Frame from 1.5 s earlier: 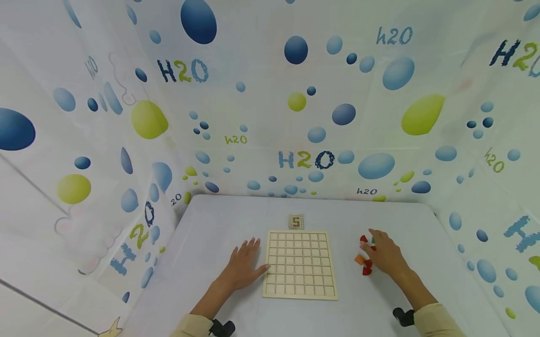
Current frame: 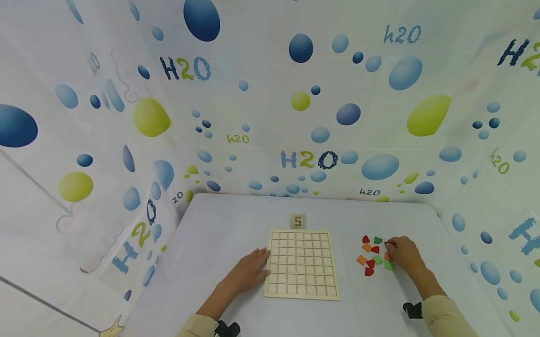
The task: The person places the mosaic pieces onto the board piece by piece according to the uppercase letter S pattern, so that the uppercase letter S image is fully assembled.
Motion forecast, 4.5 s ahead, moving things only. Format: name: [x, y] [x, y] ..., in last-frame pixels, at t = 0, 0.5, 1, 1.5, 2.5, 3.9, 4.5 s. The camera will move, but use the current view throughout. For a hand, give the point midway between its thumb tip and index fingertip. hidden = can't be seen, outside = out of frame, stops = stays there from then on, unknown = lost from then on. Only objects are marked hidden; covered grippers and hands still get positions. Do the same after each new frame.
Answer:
red quarter-circle mosaic piece: [389, 245] [395, 245] [394, 243] [383, 233] [313, 246] [306, 247] [307, 246]
right hand: [382, 245] [393, 242] [386, 244] [374, 235] [303, 249] [297, 249] [303, 246]

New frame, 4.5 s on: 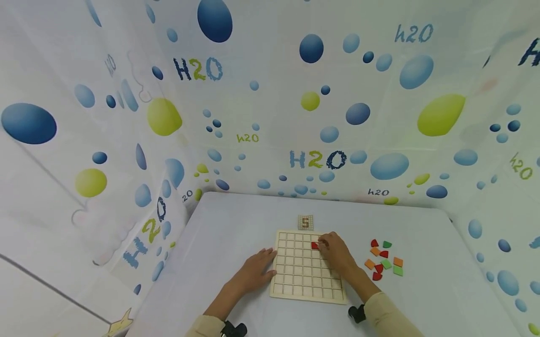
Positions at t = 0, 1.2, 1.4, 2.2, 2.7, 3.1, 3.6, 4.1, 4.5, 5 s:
orange square mosaic piece: [375, 251] [375, 251] [376, 246] [370, 244] [359, 240] [343, 235] [317, 238] [309, 244] stops
right hand: [312, 244] [369, 247] [367, 245] [361, 244] [351, 239] [334, 235] [308, 238] [300, 246] stops

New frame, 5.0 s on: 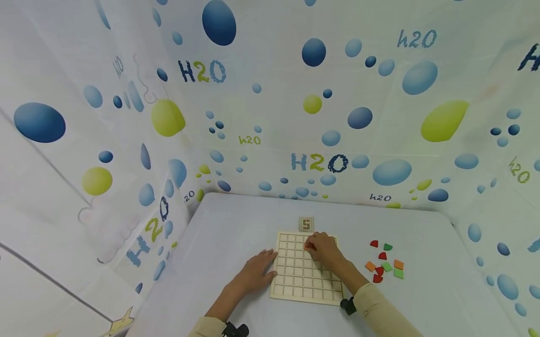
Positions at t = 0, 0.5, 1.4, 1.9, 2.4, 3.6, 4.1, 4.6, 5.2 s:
red quarter-circle mosaic piece: [374, 243] [374, 243] [373, 243] [367, 243] [352, 242] [305, 245] [298, 249] [298, 247] [300, 244]
right hand: [299, 249] [323, 240] [364, 244] [360, 245] [345, 243] [298, 246] [291, 251] [291, 250] [293, 246]

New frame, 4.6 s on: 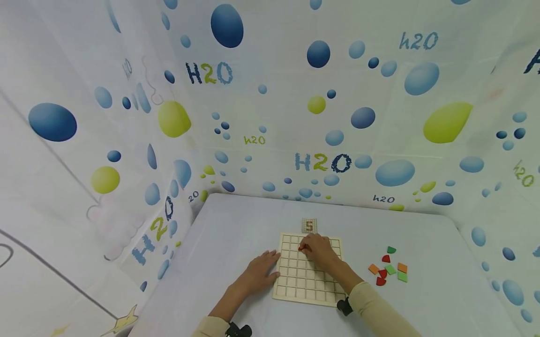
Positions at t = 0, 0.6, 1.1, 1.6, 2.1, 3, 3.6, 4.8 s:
orange square mosaic piece: [374, 269] [374, 269] [374, 269] [374, 269] [371, 263] [369, 257] [361, 253] [309, 246]
right hand: [294, 250] [296, 247] [308, 244] [353, 241] [361, 258] [360, 255] [352, 251] [300, 249]

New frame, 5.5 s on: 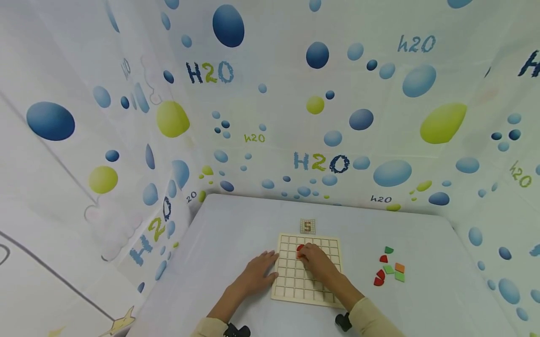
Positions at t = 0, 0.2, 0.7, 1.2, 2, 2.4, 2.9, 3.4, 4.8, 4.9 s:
dark green quarter-circle mosaic piece: [389, 250] [389, 250] [389, 250] [389, 250] hidden hidden [388, 249] [375, 245] [360, 247] [358, 247]
right hand: [292, 259] [292, 258] [293, 256] [319, 242] [378, 244] [379, 246] [384, 250] [368, 245] [351, 247] [350, 248]

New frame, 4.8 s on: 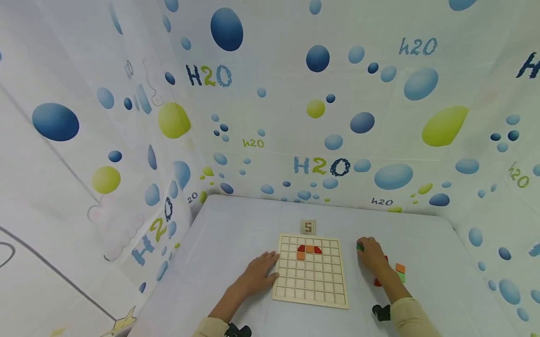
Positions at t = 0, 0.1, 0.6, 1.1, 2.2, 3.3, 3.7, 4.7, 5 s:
dark green quarter-circle mosaic piece: [360, 247] [358, 247] [345, 249] [307, 259] [301, 263] stops
right hand: [352, 247] [350, 248] [335, 251] [299, 260] [293, 267] [292, 266] [293, 264] [374, 255] [387, 270]

